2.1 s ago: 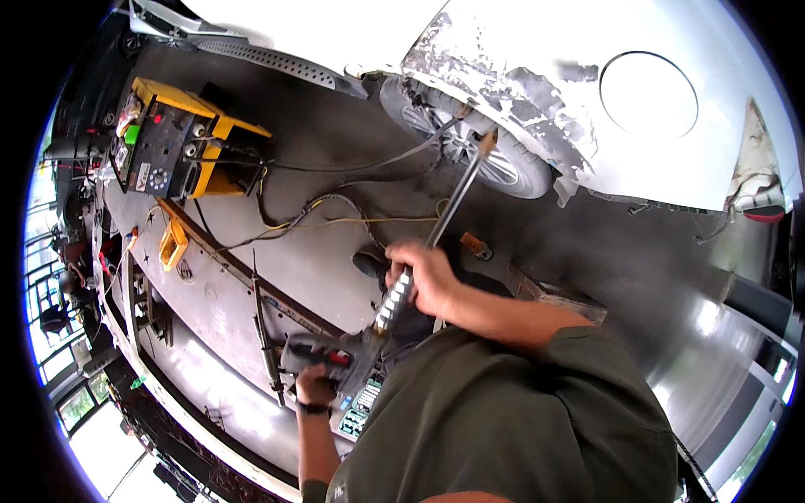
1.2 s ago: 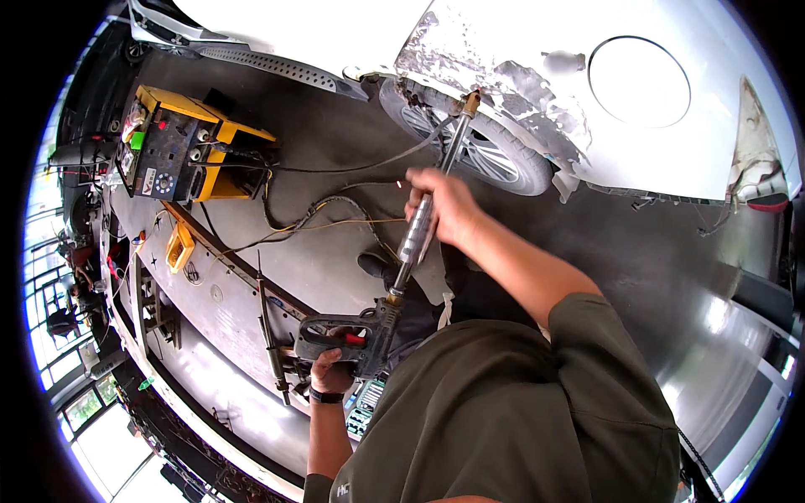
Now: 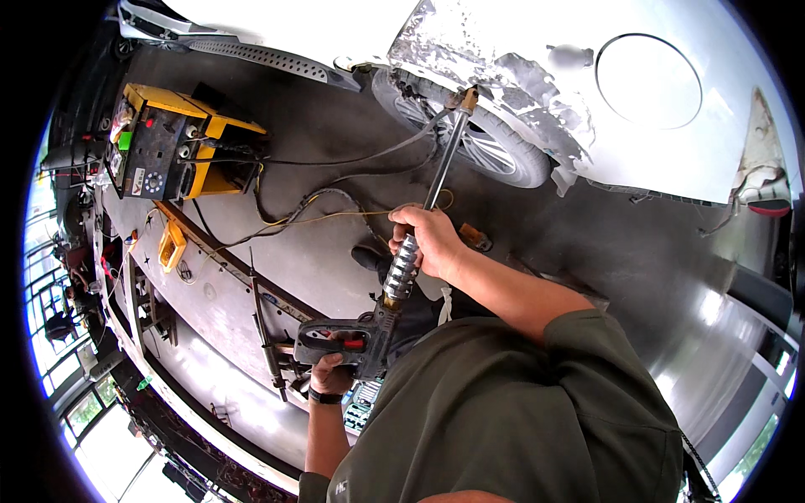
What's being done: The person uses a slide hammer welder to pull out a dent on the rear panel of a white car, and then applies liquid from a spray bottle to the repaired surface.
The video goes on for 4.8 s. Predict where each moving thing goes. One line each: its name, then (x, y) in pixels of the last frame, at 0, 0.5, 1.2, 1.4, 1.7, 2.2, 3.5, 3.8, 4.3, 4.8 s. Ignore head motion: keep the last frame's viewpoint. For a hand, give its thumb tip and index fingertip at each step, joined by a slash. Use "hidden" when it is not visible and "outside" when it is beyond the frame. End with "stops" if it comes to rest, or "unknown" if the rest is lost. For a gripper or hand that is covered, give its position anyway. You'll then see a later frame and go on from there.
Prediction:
slide hammer welder gun: (407, 254) (405, 257) (408, 256) (410, 254) (410, 258) (414, 260) (415, 260) (415, 261) (417, 260) (408, 276)
right hand: (397, 215)/(398, 221) (433, 132)/(426, 140) (399, 215)/(398, 219) (404, 205)/(398, 208) (434, 142)/(433, 151) (405, 221)/(407, 228) (407, 220)/(409, 227) (407, 222)/(409, 229) (438, 146)/(439, 157) (403, 236)/(405, 242)

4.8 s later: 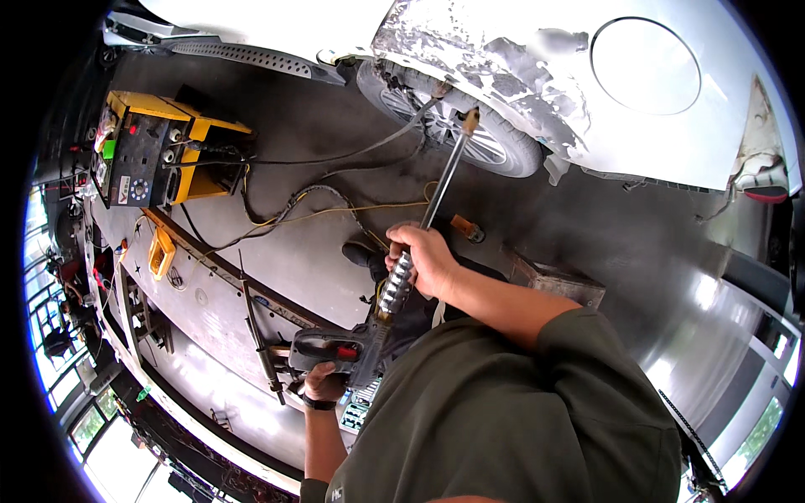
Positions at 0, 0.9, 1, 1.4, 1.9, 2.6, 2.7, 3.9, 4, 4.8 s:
slide hammer welder gun: (400, 273) (409, 255) (409, 256) (398, 283) (402, 255) (401, 254) (399, 256) (399, 255) (395, 259) (393, 254)
right hand: (393, 232)/(396, 238) (426, 144)/(427, 155) (440, 121)/(432, 127) (392, 240)/(392, 245) (391, 213)/(394, 221) (430, 131)/(425, 139) (389, 216)/(387, 220) (420, 134)/(416, 140) (387, 216)/(385, 219) (382, 208)/(382, 213)

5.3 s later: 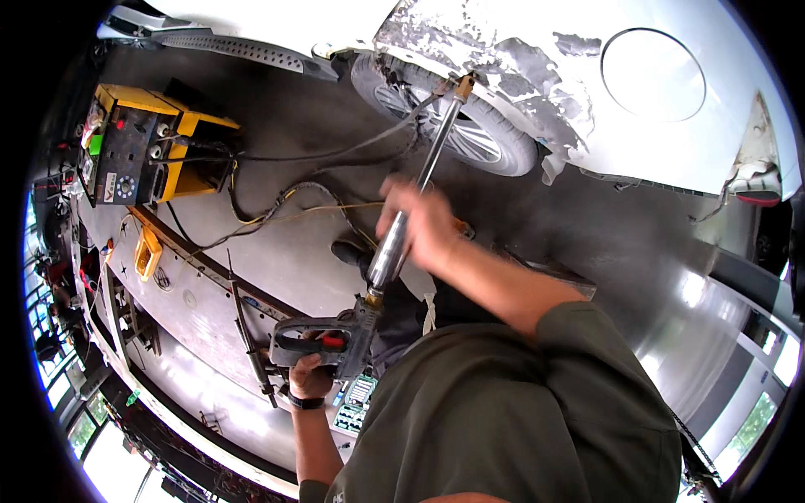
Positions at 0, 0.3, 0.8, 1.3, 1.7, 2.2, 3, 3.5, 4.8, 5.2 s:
slide hammer welder gun: (390, 251) (384, 271) (393, 254) (388, 250) (392, 251) (390, 253) (386, 251) (392, 245) (379, 255) (390, 238)
left hand: (313, 361)/(322, 327) (312, 370)/(320, 341) (319, 362)/(328, 331) (314, 361)/(323, 327) (316, 361)/(327, 328) (311, 359)/(319, 326) (313, 358)/(321, 329) (319, 359)/(326, 323) (326, 333)/(300, 336) (298, 341)/(287, 333)
right hand: (391, 193)/(388, 197) (379, 231)/(376, 231) (385, 208)/(383, 210) (380, 206)/(377, 208) (384, 204)/(382, 205) (383, 207)/(381, 210) (377, 204)/(378, 207) (385, 188)/(383, 193) unknown

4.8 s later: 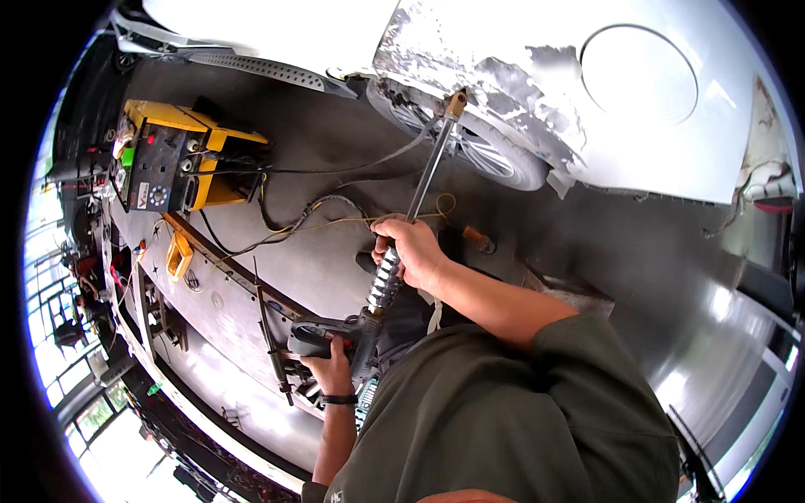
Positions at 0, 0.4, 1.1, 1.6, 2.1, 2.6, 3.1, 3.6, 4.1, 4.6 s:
left hand: (334, 338)/(312, 339) (310, 344)/(301, 336) (321, 330)/(303, 331) (333, 333)/(306, 338) (314, 351)/(287, 357) (287, 344)/(269, 346) (319, 347)/(285, 354) (311, 349)/(283, 353) (306, 344)/(284, 346) (293, 350)/(280, 347)

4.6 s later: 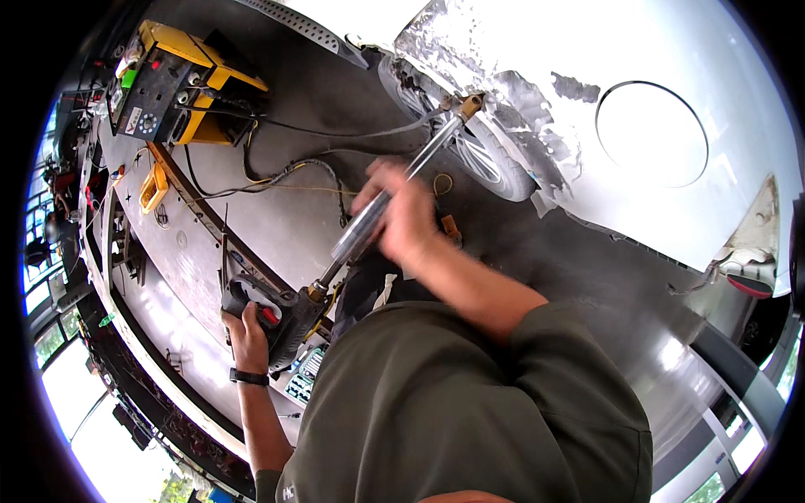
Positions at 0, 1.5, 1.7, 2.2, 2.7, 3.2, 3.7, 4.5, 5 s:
slide hammer welder gun: (348, 248) (336, 284) (339, 281) (355, 262) (352, 261) (363, 252) (346, 269) (357, 250) (330, 277)
left hand: (249, 308)/(236, 301) (261, 325)/(245, 324) (265, 328)/(243, 325) (286, 318)/(262, 317) (281, 321)/(256, 321) (272, 322)/(249, 318) (270, 324)/(246, 318) (276, 314)/(263, 311) (259, 320)/(254, 318)
right hand: (375, 176)/(370, 175) (342, 239)/(334, 241) (341, 237)/(334, 240) (360, 216)/(353, 222) (357, 218)/(347, 224) (440, 122)/(421, 119) (347, 222)/(339, 228) (385, 172)/(372, 171) (336, 230)/(327, 231)

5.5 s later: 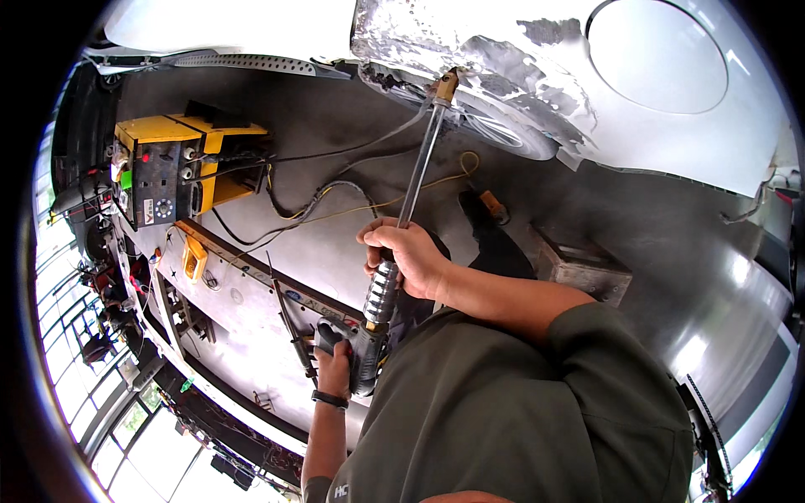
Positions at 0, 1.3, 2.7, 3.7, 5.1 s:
left hand: (341, 340)/(334, 342) (331, 347)/(352, 346) (351, 341)/(363, 341) (354, 344)/(358, 343) (343, 349)/(359, 348)
right hand: (370, 235)/(366, 241) (375, 235)/(365, 230) (376, 212)/(369, 210) (372, 238)/(369, 239) (412, 99)/(406, 105)

